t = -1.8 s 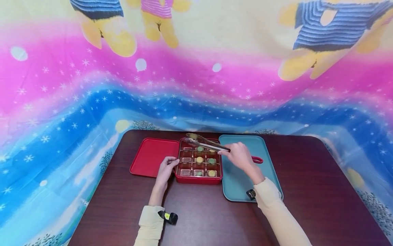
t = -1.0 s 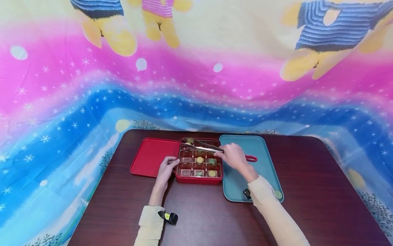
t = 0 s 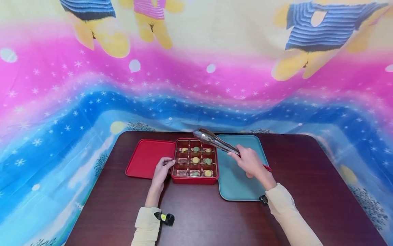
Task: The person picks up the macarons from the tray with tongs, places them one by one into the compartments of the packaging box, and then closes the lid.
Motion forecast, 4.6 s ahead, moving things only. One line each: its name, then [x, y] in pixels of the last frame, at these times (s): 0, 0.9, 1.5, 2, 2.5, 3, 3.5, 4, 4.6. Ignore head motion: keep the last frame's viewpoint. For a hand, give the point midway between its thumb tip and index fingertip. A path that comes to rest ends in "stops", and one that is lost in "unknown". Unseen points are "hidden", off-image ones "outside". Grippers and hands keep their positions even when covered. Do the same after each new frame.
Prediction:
metal tongs with red handles: [227, 148] [244, 158] [258, 171] [269, 180] [281, 188] [288, 192] [296, 194] [297, 190] [296, 186]
green macaron: [272, 192] [272, 192] [272, 192] [272, 192] [272, 192] [272, 192] [272, 192] [272, 190] [270, 182]
right hand: [234, 154] [251, 164] [265, 175] [276, 182] [289, 188] [298, 191] [306, 193] [308, 196] [304, 192]

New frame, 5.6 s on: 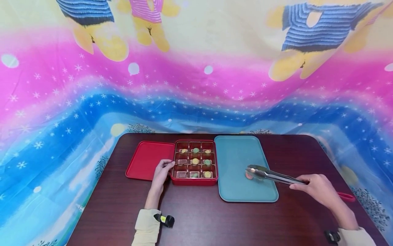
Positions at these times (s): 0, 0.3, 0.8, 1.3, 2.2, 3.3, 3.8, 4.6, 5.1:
metal tongs with red handles: [287, 180] [286, 178] [282, 174] [277, 171] [257, 160] [232, 157] [222, 155] [206, 156] [214, 148]
green macaron: [261, 171] [259, 169] [256, 167] [251, 164] [234, 153] [211, 150] [202, 148] [189, 149] [183, 162]
right hand: [295, 186] [293, 185] [290, 181] [283, 177] [266, 164] [240, 163] [229, 158] [213, 160] [222, 154]

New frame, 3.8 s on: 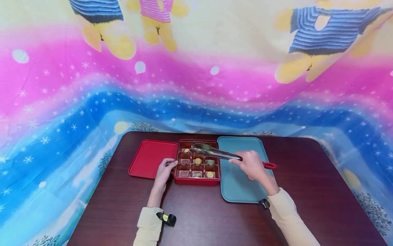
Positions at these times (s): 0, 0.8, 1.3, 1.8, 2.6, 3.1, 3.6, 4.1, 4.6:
metal tongs with red handles: [225, 155] [209, 156] [218, 148] [238, 155] [254, 168] [260, 174] [274, 180] [280, 182] [284, 182]
green macaron: [206, 148] [192, 149] [186, 161] stops
right hand: [233, 159] [216, 160] [226, 154] [247, 160] [267, 176] [273, 181] [287, 186] [291, 187] [296, 186]

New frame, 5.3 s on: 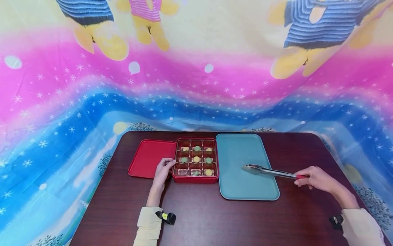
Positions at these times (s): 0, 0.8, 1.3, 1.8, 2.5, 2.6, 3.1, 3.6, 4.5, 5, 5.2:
metal tongs with red handles: [284, 175] [279, 167] [267, 160] [253, 159] [230, 158] [228, 158] [214, 160] [210, 161] [219, 156] [245, 154] [256, 156]
pink macaron: [254, 170] [251, 161] [239, 154] [226, 153] [204, 154] [202, 155] [188, 158] [184, 160] [181, 172] stops
right hand: [297, 182] [294, 176] [281, 170] [268, 168] [247, 167] [244, 166] [231, 168] [225, 169] [231, 165] [257, 162] [268, 164]

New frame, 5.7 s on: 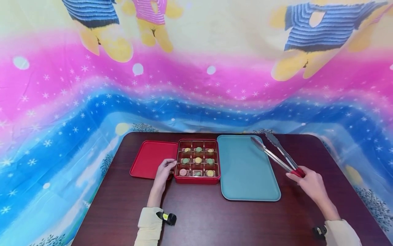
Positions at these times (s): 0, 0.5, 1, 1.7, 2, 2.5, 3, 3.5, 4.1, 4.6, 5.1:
metal tongs with red handles: [281, 163] [294, 169] [295, 170] [293, 174] stops
red square box lid: [154, 159] [154, 159] [154, 159] [154, 159] [154, 159] [154, 159] [154, 159] [153, 162] [150, 164] [149, 165] [146, 164]
left hand: [177, 162] [177, 162] [177, 162] [177, 161] [173, 160] [144, 156] [128, 161] [129, 170] [126, 173] [125, 174] [122, 173]
right hand: [294, 174] [307, 180] [307, 181] [307, 188] [307, 186] [288, 158] [248, 146] [208, 152] [172, 170] [162, 173] [162, 171]

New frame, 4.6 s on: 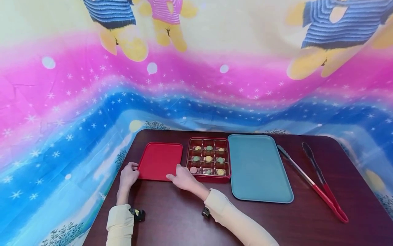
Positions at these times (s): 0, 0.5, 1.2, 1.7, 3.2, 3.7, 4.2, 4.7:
red square box lid: [160, 161] [158, 161] [153, 158] [166, 141] [203, 152] [209, 151] [209, 152] [209, 155]
left hand: [137, 169] [135, 169] [131, 163] [143, 149] [180, 138] [188, 139] [191, 144] [192, 147]
right hand: [173, 171] [173, 168] [171, 166] [188, 150] [229, 142] [234, 141] [233, 147] [231, 153]

